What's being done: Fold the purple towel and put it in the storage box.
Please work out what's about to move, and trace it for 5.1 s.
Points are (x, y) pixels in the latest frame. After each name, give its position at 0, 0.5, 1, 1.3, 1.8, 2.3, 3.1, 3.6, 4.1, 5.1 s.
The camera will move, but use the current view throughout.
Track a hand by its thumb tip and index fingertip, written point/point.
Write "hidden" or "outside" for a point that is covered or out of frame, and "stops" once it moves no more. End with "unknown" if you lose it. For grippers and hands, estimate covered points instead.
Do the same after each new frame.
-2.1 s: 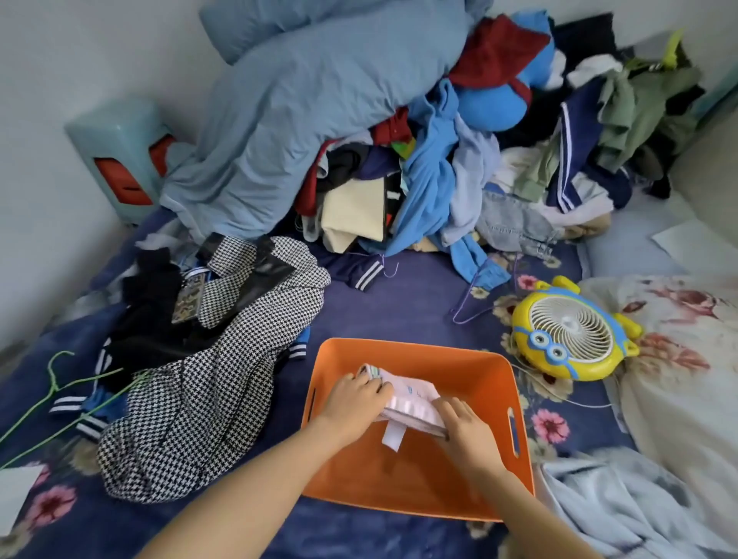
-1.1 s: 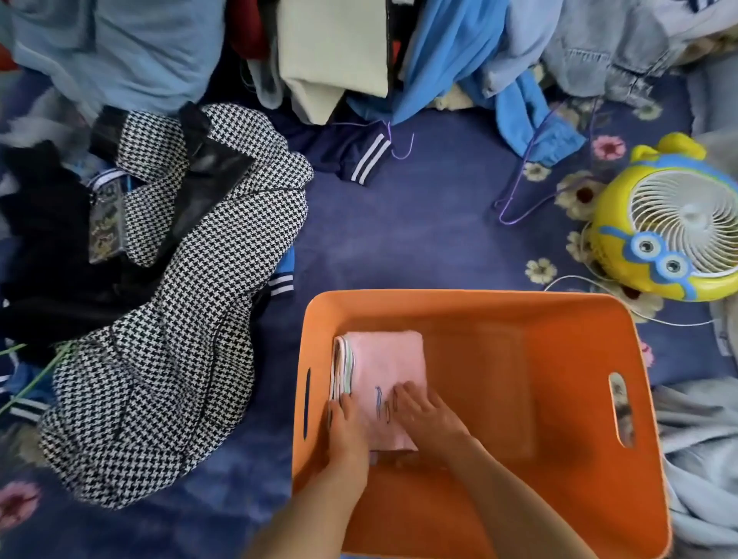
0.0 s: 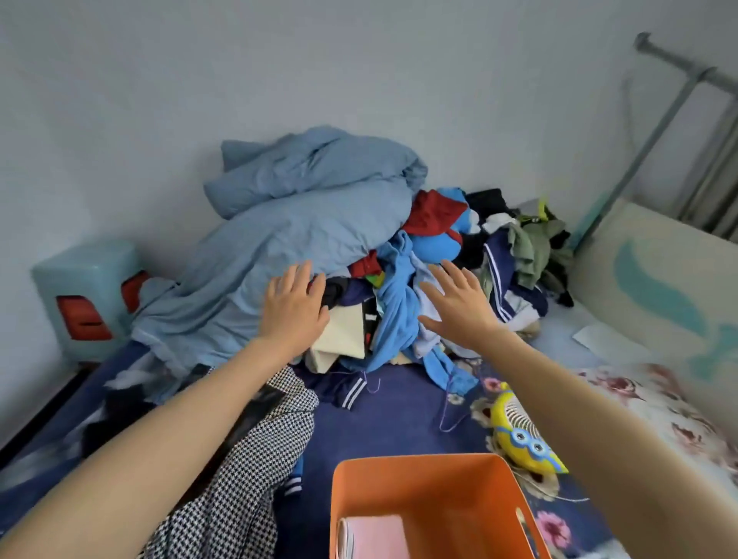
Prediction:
left hand: (314, 321)/(310, 286) (363, 317)/(361, 281) (715, 530)/(719, 478) outside unknown
right hand: (428, 328)/(430, 293) (493, 374)/(499, 325) outside unknown

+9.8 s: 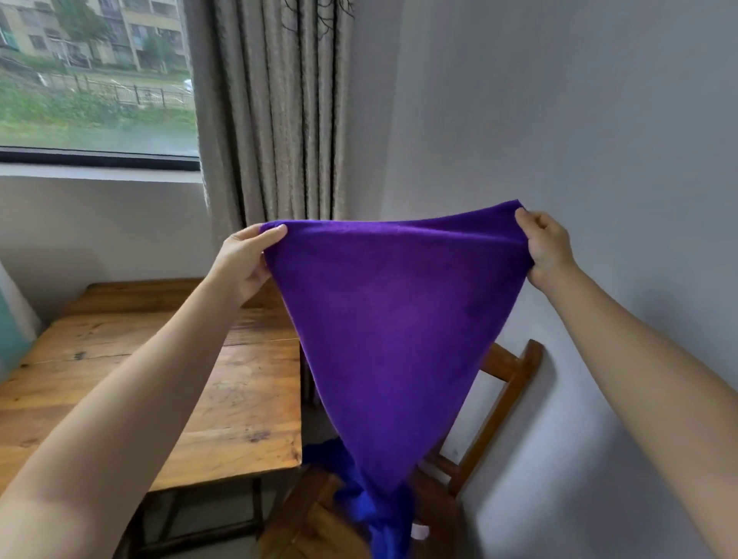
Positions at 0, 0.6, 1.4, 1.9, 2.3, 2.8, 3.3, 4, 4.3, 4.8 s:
purple towel: (392, 328) (415, 333) outside outside (395, 534) (387, 529) (385, 545) (386, 551) (386, 551) (393, 556)
left hand: (289, 233)/(295, 232) (310, 226)/(315, 227) outside (318, 515)/(324, 515) (319, 490)/(322, 490) (326, 474)/(328, 474) (316, 483)/(317, 483) (339, 478)/(339, 481) (347, 485)/(352, 483) (351, 504)/(353, 502)
right hand: (514, 211)/(514, 219) (570, 230)/(565, 237) (554, 551)/outside (518, 538)/(514, 543) (488, 523)/(485, 527) (461, 493)/(459, 497) (449, 498)/(447, 502) (429, 501)/(434, 488) (428, 501)/(430, 498) (437, 514)/(440, 515)

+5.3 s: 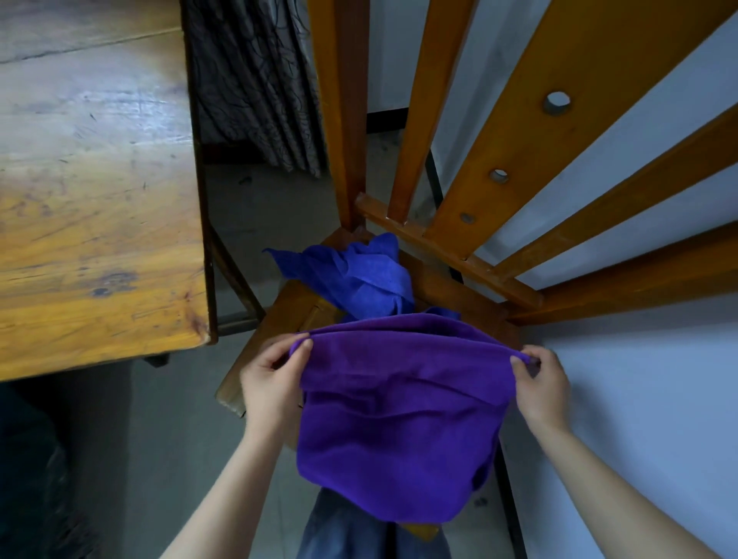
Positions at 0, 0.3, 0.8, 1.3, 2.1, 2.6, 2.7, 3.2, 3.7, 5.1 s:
purple towel: (404, 409) (404, 442) outside hidden hidden hidden hidden outside (392, 435) (394, 389)
left hand: (308, 341)/(311, 335) (271, 375)/(268, 351) (127, 490)/(118, 506) unknown
right hand: (515, 355)/(519, 350) (560, 385)/(564, 381) outside unknown

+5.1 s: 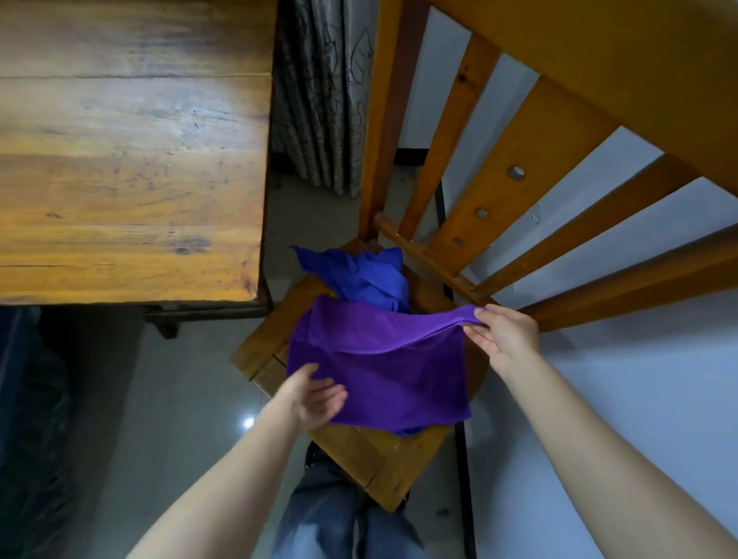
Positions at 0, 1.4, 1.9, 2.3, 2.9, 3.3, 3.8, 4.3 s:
purple towel: (383, 364) (375, 367) (376, 367) (380, 370) (374, 373) (374, 375) (384, 365) (378, 346)
left hand: (323, 366)/(338, 385) (278, 337)/(271, 337) (267, 322)/(269, 321) (285, 397)/(282, 392) (282, 407)/(279, 405) (287, 414)/(284, 411) (268, 386)/(260, 382) (233, 375)/(226, 366)
right hand: (470, 315)/(479, 307) (471, 354)/(480, 339) (495, 330)/(506, 312) (479, 411)/(484, 399) (470, 414)/(475, 403) (460, 415)/(459, 416) (488, 375)/(492, 372) (508, 329)/(512, 323)

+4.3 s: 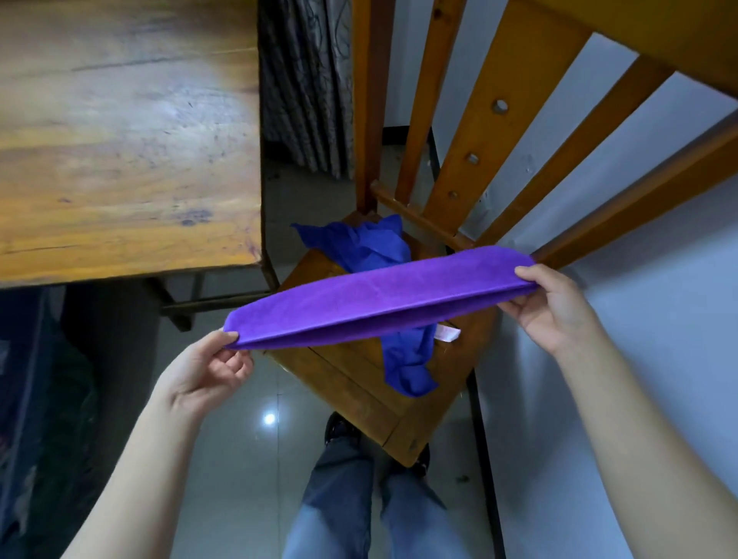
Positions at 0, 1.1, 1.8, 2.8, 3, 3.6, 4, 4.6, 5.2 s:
purple towel: (381, 297) (355, 366) (353, 363) (349, 376) (351, 374) (345, 368) (346, 369) (355, 369) (383, 377)
left hand: (245, 337)/(237, 329) (331, 385)/(330, 370) (328, 342)/(321, 336) (331, 359)/(320, 341) (334, 354)/(323, 328) (345, 413)/(337, 372) (342, 422)/(344, 385) (364, 431)/(353, 385) (351, 397)/(357, 368)
right hand: (506, 270)/(509, 263) (352, 414)/(355, 411) (343, 423)/(343, 413) (360, 381)/(371, 337) (358, 371)/(372, 335) (380, 428)/(371, 388) (387, 402)/(375, 389) (386, 400)/(377, 386) (420, 379)/(406, 375)

